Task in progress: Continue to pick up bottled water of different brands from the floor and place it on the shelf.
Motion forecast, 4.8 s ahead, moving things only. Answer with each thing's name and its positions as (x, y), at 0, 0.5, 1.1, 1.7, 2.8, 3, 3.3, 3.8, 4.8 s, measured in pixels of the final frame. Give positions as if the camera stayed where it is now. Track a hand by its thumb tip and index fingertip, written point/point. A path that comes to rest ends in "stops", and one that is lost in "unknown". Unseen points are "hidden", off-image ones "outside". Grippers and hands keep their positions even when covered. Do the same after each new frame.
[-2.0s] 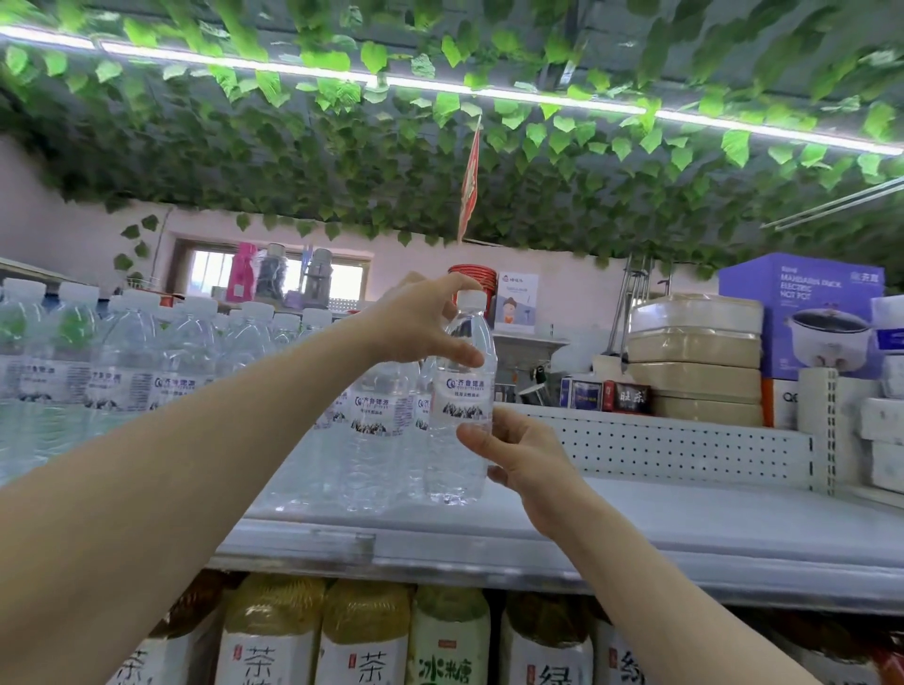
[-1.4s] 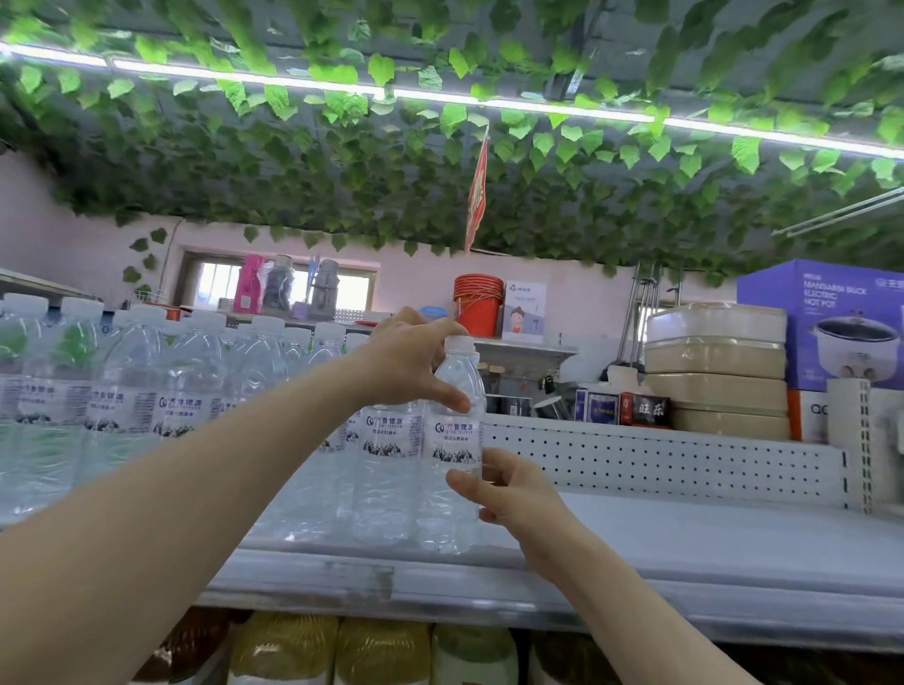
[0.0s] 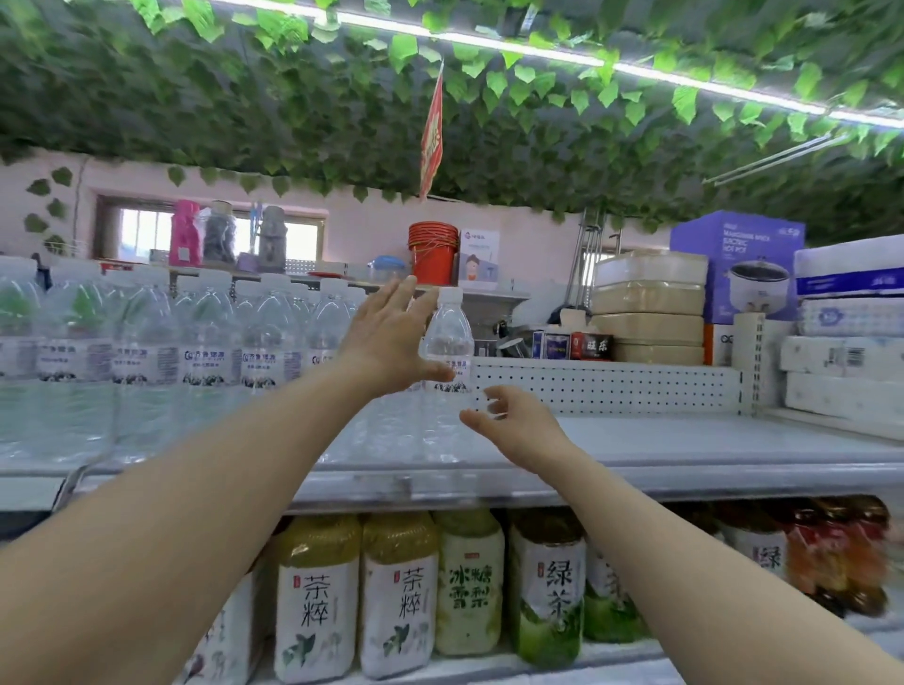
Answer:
left hand: (456, 374)/(432, 284) (606, 519)/(528, 428) unknown
right hand: (462, 409)/(485, 387) (718, 520)/(710, 434) unknown

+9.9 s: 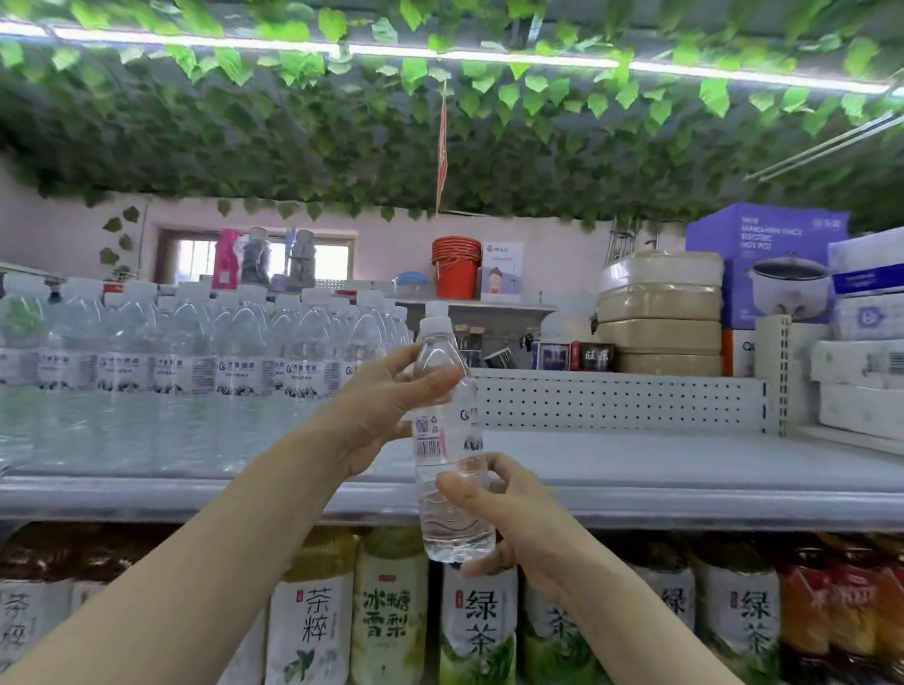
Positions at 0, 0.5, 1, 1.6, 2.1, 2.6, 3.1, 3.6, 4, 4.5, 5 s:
clear white-capped water bottle: (435, 314) (435, 314) (435, 314) (434, 383) (434, 386) (429, 388) (432, 382) (432, 382) (432, 382) (432, 382) hidden
clear white-capped water bottle: (449, 441) (483, 445) (492, 359) (485, 384) (482, 388) (478, 387) (481, 382) (481, 382) (481, 382) (481, 382) hidden
left hand: (462, 377)/(457, 355) (489, 378)/(485, 327) (498, 303)/(482, 260) (464, 352)/(449, 293) (456, 353)/(442, 304) (458, 356)/(439, 305) (469, 352)/(440, 300) (481, 510)/(442, 467) outside/(521, 662) outside outside
right hand: (439, 479)/(446, 465) (487, 475)/(474, 471) (493, 390)/(488, 376) (477, 412)/(489, 393) (473, 417)/(485, 392) (469, 418)/(479, 396) (493, 405)/(520, 381) (595, 529)/(607, 450) outside/(713, 639) outside outside

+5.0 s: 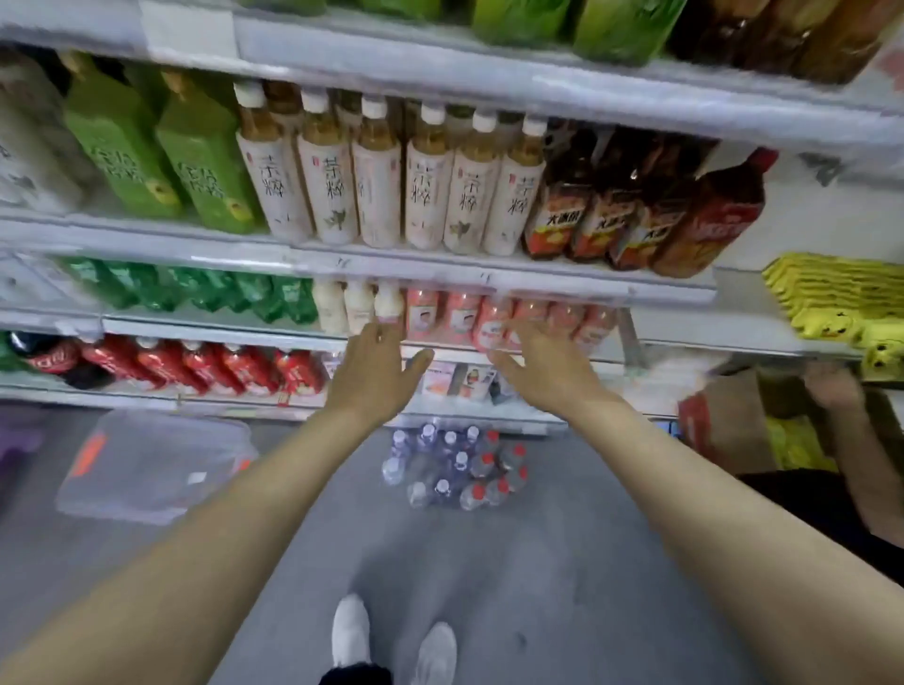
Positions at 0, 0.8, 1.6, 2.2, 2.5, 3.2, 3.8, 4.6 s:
clear white-capped water bottle: (418, 494) (418, 494) (404, 499) (408, 503) (409, 505) (410, 502) (439, 399) hidden
clear white-capped water bottle: (394, 469) (394, 469) (381, 466) (374, 489) (373, 488) (350, 505) (312, 418) hidden
left hand: (426, 348)/(400, 340) (383, 483)/(373, 469) (393, 474)/(392, 463) (386, 504)/(380, 482) (383, 504)/(377, 483) (339, 475)/(359, 489) (331, 340)/(342, 342) unknown
right hand: (496, 349)/(510, 320) (406, 502)/(424, 488) (402, 505)/(410, 494) (396, 513)/(419, 491) (397, 515)/(414, 496) (406, 486)/(410, 486) (440, 337)/(437, 349) unknown

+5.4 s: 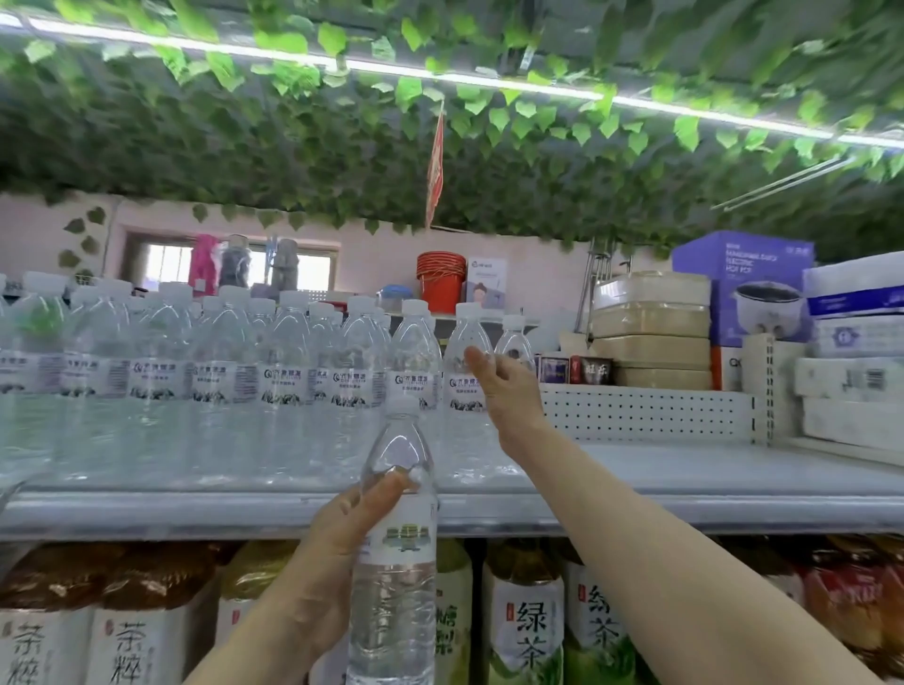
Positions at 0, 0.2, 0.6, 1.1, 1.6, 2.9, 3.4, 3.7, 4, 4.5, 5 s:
clear white-capped water bottle: (468, 388) (468, 387) (486, 399) stops
clear white-capped water bottle: (395, 551) (395, 548) (418, 542) (484, 492) (579, 468) (578, 380) (537, 391) (529, 397) (527, 400) (529, 392) (529, 392)
left hand: (414, 510)/(430, 501) (413, 503)/(426, 492) (434, 486)/(443, 487) (471, 424)/(508, 447) (566, 375)/(558, 381) (602, 347)/(580, 273) (553, 353)/(537, 285) (544, 361)/(525, 294) (546, 375)/(528, 297) (546, 374)/(525, 296) (550, 383)/(528, 307)
right hand: (466, 345)/(473, 378) (466, 342)/(489, 384) (468, 344)/(487, 360) (519, 438)/(513, 454) (584, 500)/(549, 506) (569, 409)/(564, 399) (523, 419)/(527, 406) (517, 425)/(522, 415) (514, 426)/(530, 416) (514, 426)/(535, 420) (553, 419)/(585, 391)

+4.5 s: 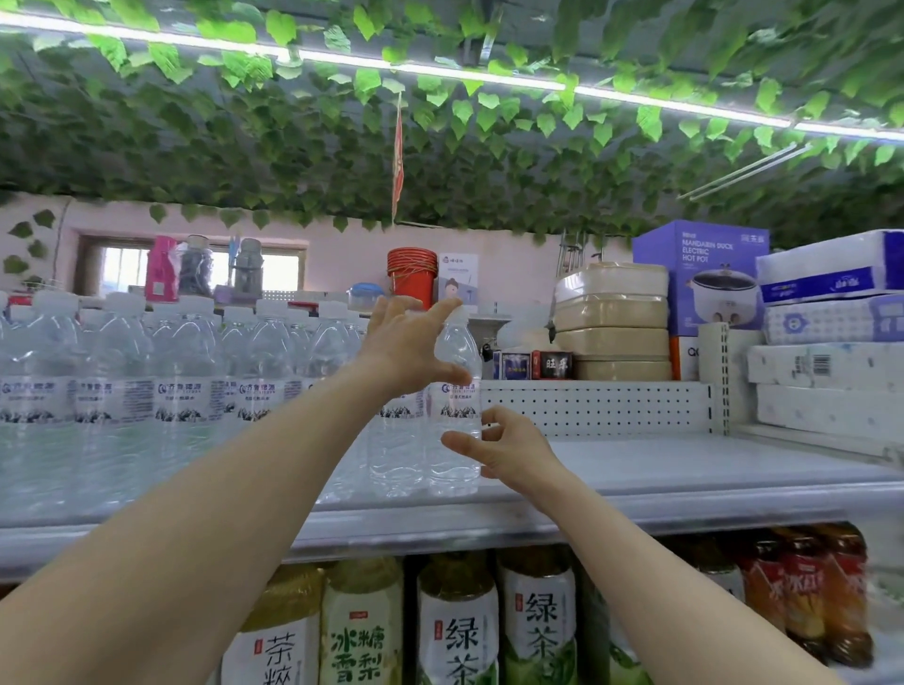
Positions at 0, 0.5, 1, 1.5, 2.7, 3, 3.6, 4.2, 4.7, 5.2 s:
left hand: (475, 376)/(455, 294) (472, 387)/(451, 305) (648, 598)/(576, 474) outside outside unknown
right hand: (441, 433)/(469, 424) (479, 425)/(518, 393) (847, 593)/(809, 440) unknown

